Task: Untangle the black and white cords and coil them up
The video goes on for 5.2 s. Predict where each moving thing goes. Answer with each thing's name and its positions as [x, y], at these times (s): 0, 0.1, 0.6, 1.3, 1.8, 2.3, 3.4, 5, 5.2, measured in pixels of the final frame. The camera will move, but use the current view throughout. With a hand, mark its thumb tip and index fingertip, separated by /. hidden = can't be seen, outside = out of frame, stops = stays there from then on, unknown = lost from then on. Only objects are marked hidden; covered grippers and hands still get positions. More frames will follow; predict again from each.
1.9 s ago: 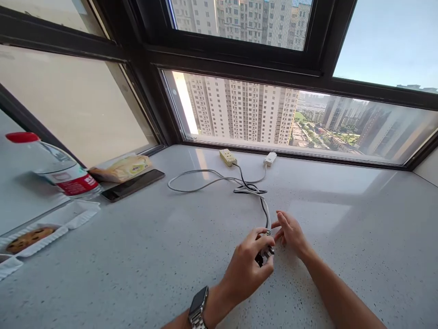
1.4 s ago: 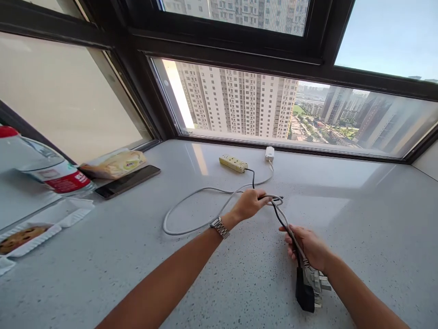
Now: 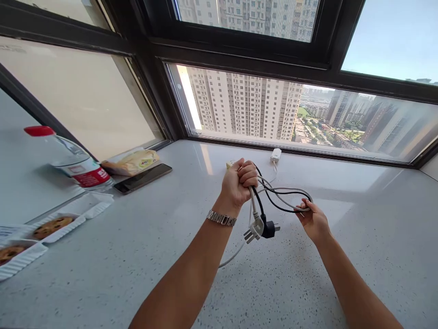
cream power strip with black cord: [231, 166] [231, 166] [245, 186] [239, 176] [234, 173] [239, 171] [243, 173] hidden hidden
left hand: [247, 159]/[242, 168] [249, 162]/[243, 171] [270, 153]/[255, 163] [292, 208]/[291, 183] [261, 215]/[243, 215] [273, 203]/[268, 198] [274, 221]/[274, 202] [265, 195]/[257, 182] [244, 181]/[229, 174]
right hand: [305, 199]/[304, 200] [308, 198]/[306, 198] [302, 208]/[292, 218] [286, 241]/[300, 254] [325, 246]/[340, 254] [361, 221]/[372, 226] [350, 230]/[360, 213] unknown

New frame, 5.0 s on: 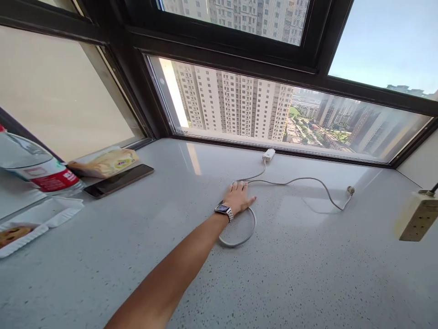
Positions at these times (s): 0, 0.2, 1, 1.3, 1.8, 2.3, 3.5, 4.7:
cream power strip with black cord: hidden hidden [362, 225] [347, 225] [360, 227] stops
white power strip with white cord: [269, 155] [265, 157] [253, 158] stops
left hand: [254, 196]/[246, 184] [232, 182]/[217, 175] [289, 201]/[293, 190] [250, 178]/[251, 177] [221, 248]/[236, 222] [275, 231]/[278, 208] [266, 233]/[272, 213] [275, 229]/[270, 206]

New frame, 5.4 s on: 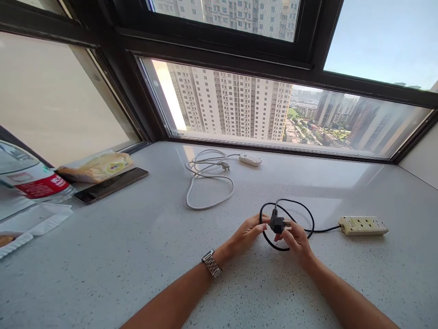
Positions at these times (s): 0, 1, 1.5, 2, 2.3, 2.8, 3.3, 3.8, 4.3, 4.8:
cream power strip with black cord: [363, 225] [366, 225] [372, 223] [374, 222] [371, 224] [365, 226] [338, 228] [340, 244] [320, 242] [298, 263]
left hand: [266, 223]/[275, 224] [171, 164]/[187, 170] unknown
right hand: [283, 232]/[274, 233] [302, 203]/[304, 209] [280, 245]/[287, 254] [292, 217]/[296, 235] [278, 238]/[279, 248] [285, 222]/[282, 227] [288, 223]/[287, 222] [295, 213]/[290, 225] [268, 239]/[266, 220] [296, 211]/[298, 196]

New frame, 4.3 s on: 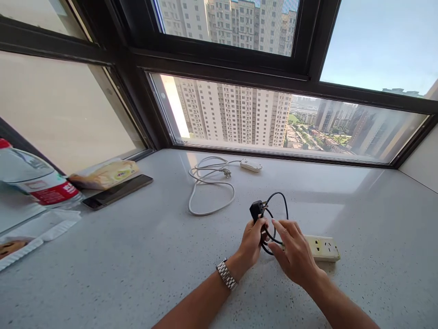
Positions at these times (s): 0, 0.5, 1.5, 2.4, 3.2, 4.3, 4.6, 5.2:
cream power strip with black cord: [320, 248] [299, 269] [290, 304] [283, 299] [272, 242] [303, 229] [306, 229] [372, 220]
left hand: [270, 218]/[265, 225] [270, 224]/[259, 233] [271, 212]/[272, 232] [271, 214]/[267, 216] [243, 204]/[241, 200] [256, 212]/[258, 207] [257, 214]/[258, 205] [260, 218]/[260, 211]
right hand: [268, 244]/[267, 225] [296, 216]/[298, 201] [294, 213]/[285, 211] [289, 216]/[281, 219] [283, 262]/[276, 227] [256, 259]/[257, 238] [263, 247]/[261, 242] [335, 213]/[329, 211]

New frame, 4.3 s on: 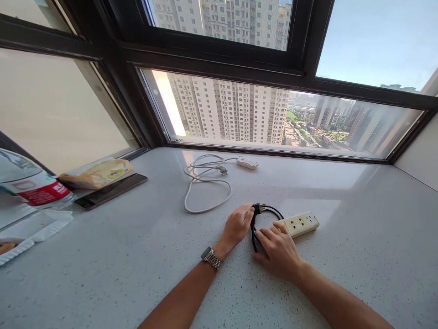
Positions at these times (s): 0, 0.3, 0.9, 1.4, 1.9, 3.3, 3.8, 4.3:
cream power strip with black cord: [298, 225] [301, 225] [367, 215] [399, 213] stops
white power strip with white cord: [247, 164] [247, 164] [247, 164] [247, 164] [247, 162] [261, 172] [258, 177] [258, 180]
left hand: [252, 209]/[255, 204] [254, 211]/[255, 203] [257, 216]/[257, 208] [253, 221]/[254, 211] [214, 187]/[212, 184] [249, 197]/[246, 218] [228, 170]/[224, 191] unknown
right hand: [252, 255]/[254, 235] [260, 244]/[258, 239] [331, 209]/[326, 207] [324, 205]/[335, 220] [277, 220]/[289, 235] [290, 195]/[285, 213] [256, 254]/[266, 247] [323, 187]/[334, 198]

